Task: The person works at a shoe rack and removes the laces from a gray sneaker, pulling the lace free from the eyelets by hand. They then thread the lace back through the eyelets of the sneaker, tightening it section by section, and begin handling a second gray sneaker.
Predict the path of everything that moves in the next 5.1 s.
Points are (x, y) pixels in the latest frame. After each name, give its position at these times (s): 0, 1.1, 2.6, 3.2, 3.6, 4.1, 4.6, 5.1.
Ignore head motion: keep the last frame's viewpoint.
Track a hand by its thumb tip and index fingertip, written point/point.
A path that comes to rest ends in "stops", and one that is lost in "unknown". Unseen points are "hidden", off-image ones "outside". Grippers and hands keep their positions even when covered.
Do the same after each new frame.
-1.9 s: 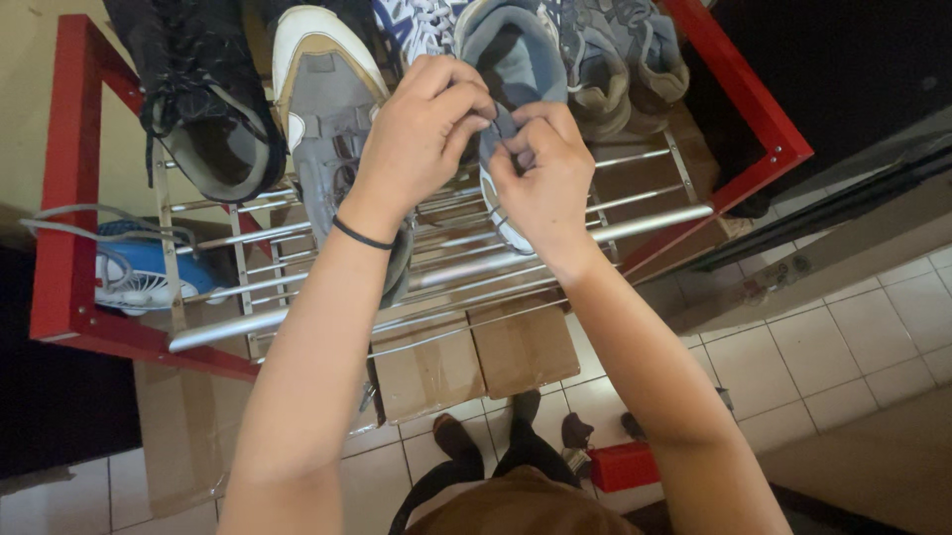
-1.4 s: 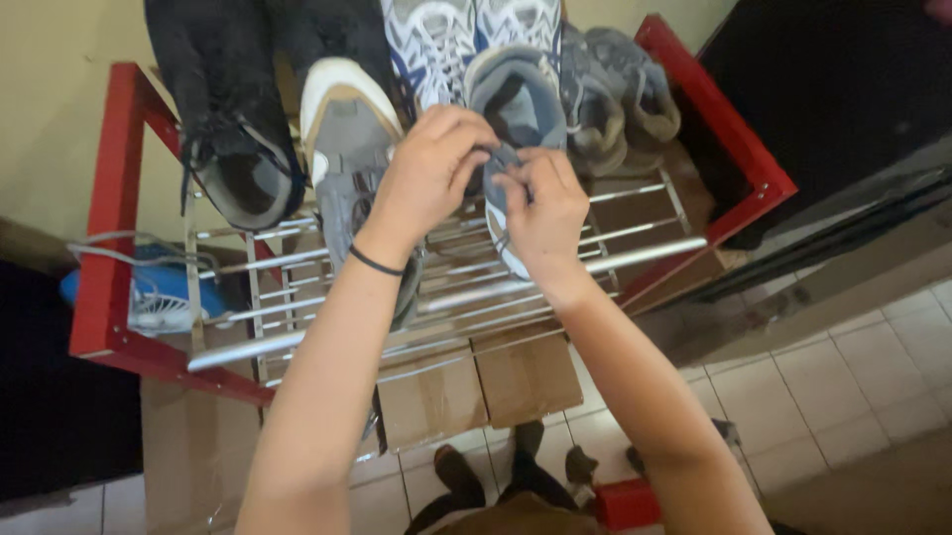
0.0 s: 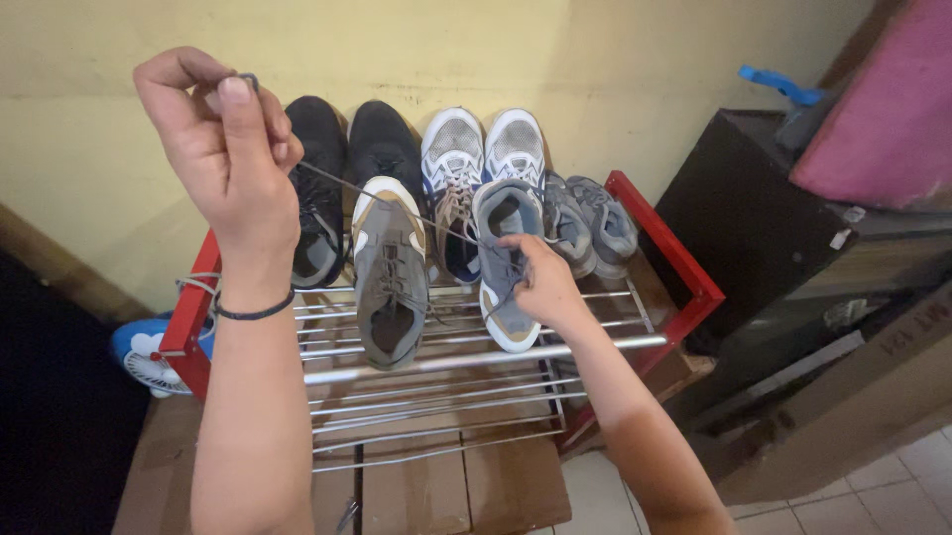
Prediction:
gray shoelace: (402, 211) (518, 279) (665, 237) (604, 307) (540, 283) (517, 288) (516, 289) (521, 282)
left hand: (231, 81)/(227, 91) (492, 269)/(508, 246) (526, 338)/(527, 337) (570, 352)/(579, 349) (529, 273)/(546, 263) (533, 258)/(542, 251) (530, 256)/(538, 253) (529, 260)/(535, 258)
right hand: (526, 289)/(503, 244) (523, 276)/(524, 267) (889, 63)/(876, 86) (647, 237)/(635, 246) (545, 283)/(542, 277) (521, 284)/(526, 287) (519, 287)/(525, 288) (527, 280)/(528, 280)

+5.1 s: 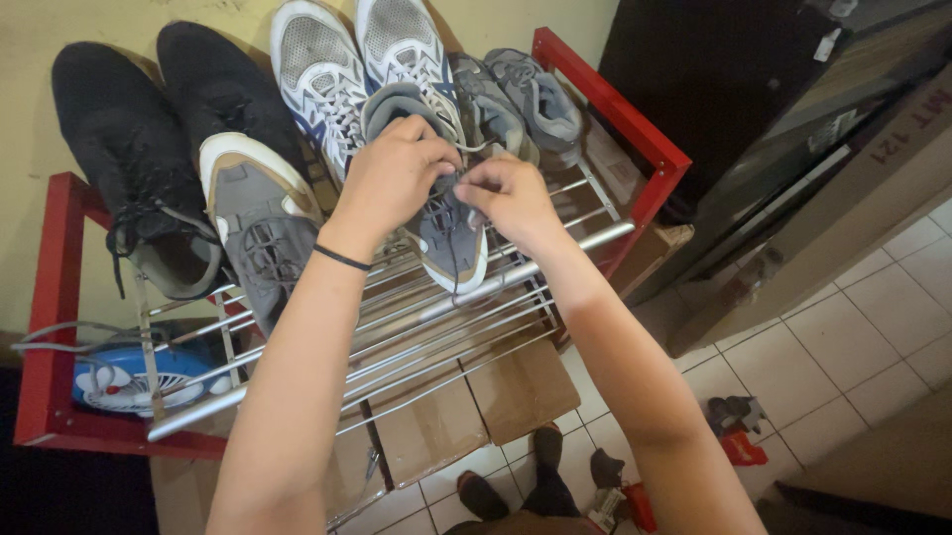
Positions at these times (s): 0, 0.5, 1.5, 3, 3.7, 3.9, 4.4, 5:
gray shoelace: (451, 196) (453, 194) (453, 198) (445, 201) (446, 200) (445, 195) (443, 197) (437, 115)
left hand: (448, 170)/(454, 165) (444, 171)/(452, 168) (438, 177)/(445, 168) (441, 169)/(439, 166) (443, 172)/(440, 168) (444, 173)/(444, 170) (439, 173)/(438, 142) (416, 76)/(412, 61)
right hand: (456, 193)/(459, 191) (464, 192)/(468, 179) (462, 186)/(470, 187) (453, 197)/(464, 197) (455, 193)/(462, 194) (458, 186)/(463, 184) (449, 181)/(471, 170) (443, 162)/(450, 129)

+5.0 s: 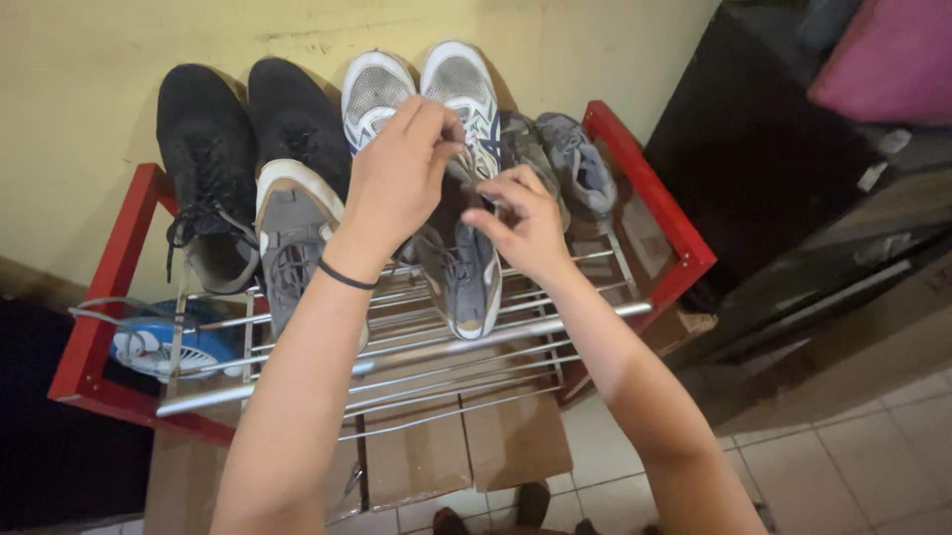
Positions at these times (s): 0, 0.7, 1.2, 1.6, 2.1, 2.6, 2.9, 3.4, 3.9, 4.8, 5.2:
gray shoelace: (467, 178) (462, 83) (463, 234) (465, 229) (462, 237) (457, 256) (465, 251) (461, 240) (452, 242) (466, 240) (464, 231)
left hand: (453, 145)/(451, 133) (497, 196)/(481, 152) (436, 232)/(412, 218) (458, 227)/(450, 224) (437, 224)/(427, 231) (472, 238)/(485, 243) (444, 219)/(467, 220) (435, 223)/(439, 230) (447, 247)/(441, 266) (424, 238)/(424, 247) (393, 250)/(383, 251)
right hand: (466, 217)/(479, 189) (456, 67)/(451, 60) (502, 221)/(509, 192) (478, 230)/(479, 219) (486, 213)/(484, 212) (466, 257)/(467, 246) (490, 240)/(511, 228) (486, 255)/(492, 266) (460, 238)/(445, 232) (538, 232)/(526, 220) (570, 137)/(590, 154)

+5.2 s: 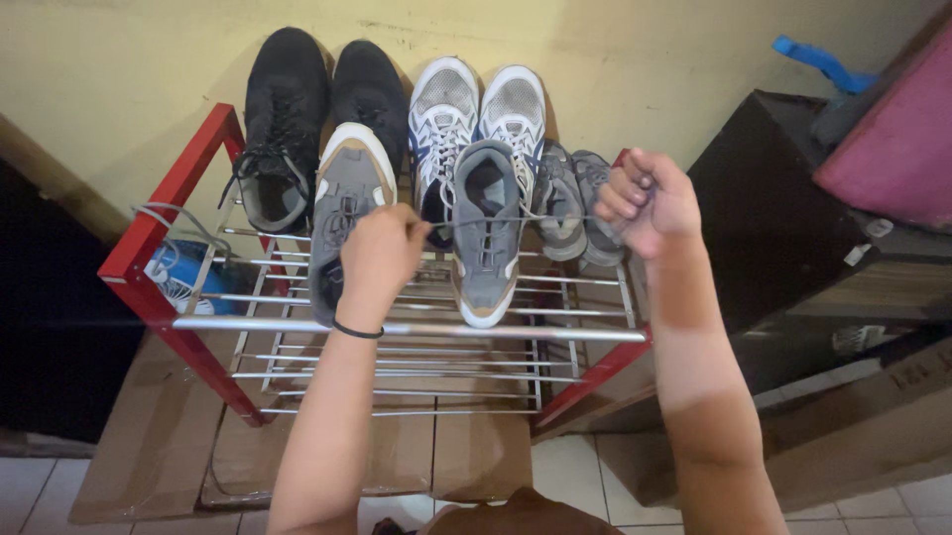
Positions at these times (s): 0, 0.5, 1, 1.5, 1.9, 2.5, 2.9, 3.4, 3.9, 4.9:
gray shoelace: (494, 221) (480, 219) (475, 213) (489, 228) (510, 218) (494, 227) (488, 244) (480, 243) (479, 213) (515, 206)
left hand: (426, 224)/(416, 224) (401, 206)/(400, 219) (432, 209)/(435, 222) (490, 223)/(510, 199) (533, 298)/(528, 281) (482, 241)/(469, 237) (477, 242)/(480, 244) (481, 263)/(477, 256) (462, 222)/(463, 215) (492, 201)/(504, 183)
right hand: (605, 160)/(619, 178) (539, 247)/(534, 240) (524, 198)/(517, 193) (488, 228)/(482, 214) (492, 229)/(487, 217) (533, 241)/(531, 236) (510, 274)/(508, 275) (487, 257)/(486, 255) (523, 209)/(518, 202) (497, 204)/(493, 190)

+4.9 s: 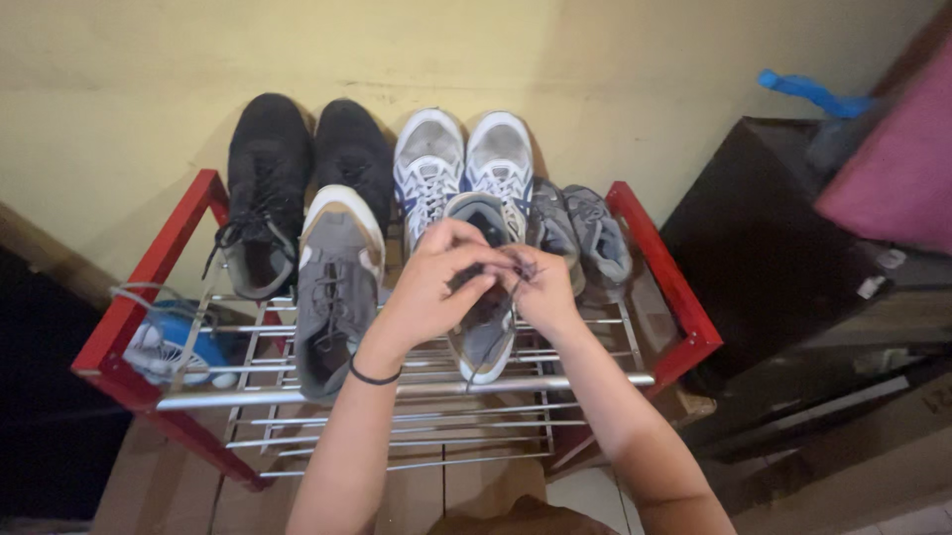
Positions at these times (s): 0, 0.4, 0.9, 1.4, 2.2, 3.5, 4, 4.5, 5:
gray shoelace: (509, 279) (491, 275) (500, 277) (492, 285) (481, 309) (480, 289) stops
left hand: (483, 285)/(494, 267) (476, 265)/(476, 256) (475, 279)/(484, 267) (474, 274)/(470, 276) (523, 274)/(522, 266) (440, 280)/(436, 281) (444, 277)/(446, 248) (447, 279)/(458, 272) (480, 247)/(478, 254)
right hand: (491, 270)/(486, 257) (503, 273)/(516, 254) (555, 237)/(520, 257) (524, 292)/(533, 284) (455, 320)/(454, 319) (533, 259)/(529, 267) (532, 247)/(531, 226) (511, 258)/(500, 253) (489, 331)/(504, 248)

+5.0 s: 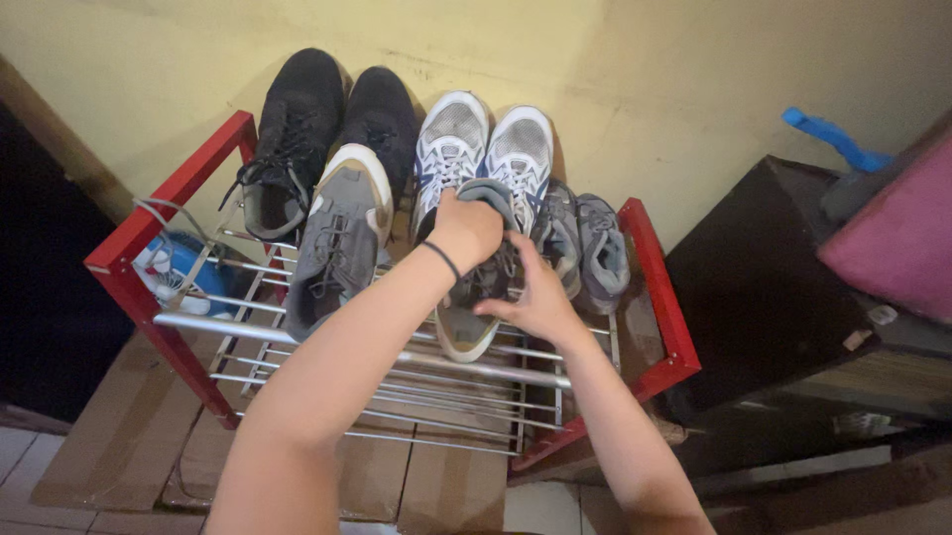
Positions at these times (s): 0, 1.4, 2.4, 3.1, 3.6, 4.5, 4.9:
gray shoelace: (495, 267) (487, 288) (496, 271) (475, 221) (471, 231) (485, 239) (487, 248)
left hand: (487, 229)/(484, 237) (488, 247)/(480, 233) (445, 261)/(469, 220) (464, 258)/(455, 200) (462, 257)/(457, 198) (457, 251)/(472, 225) (465, 261)/(467, 209)
right hand: (477, 310)/(508, 233) (492, 305)/(505, 300) (541, 294)/(540, 274) (480, 197)/(474, 187) (480, 229)/(468, 210) (501, 240)/(490, 218) (519, 252)/(498, 232)

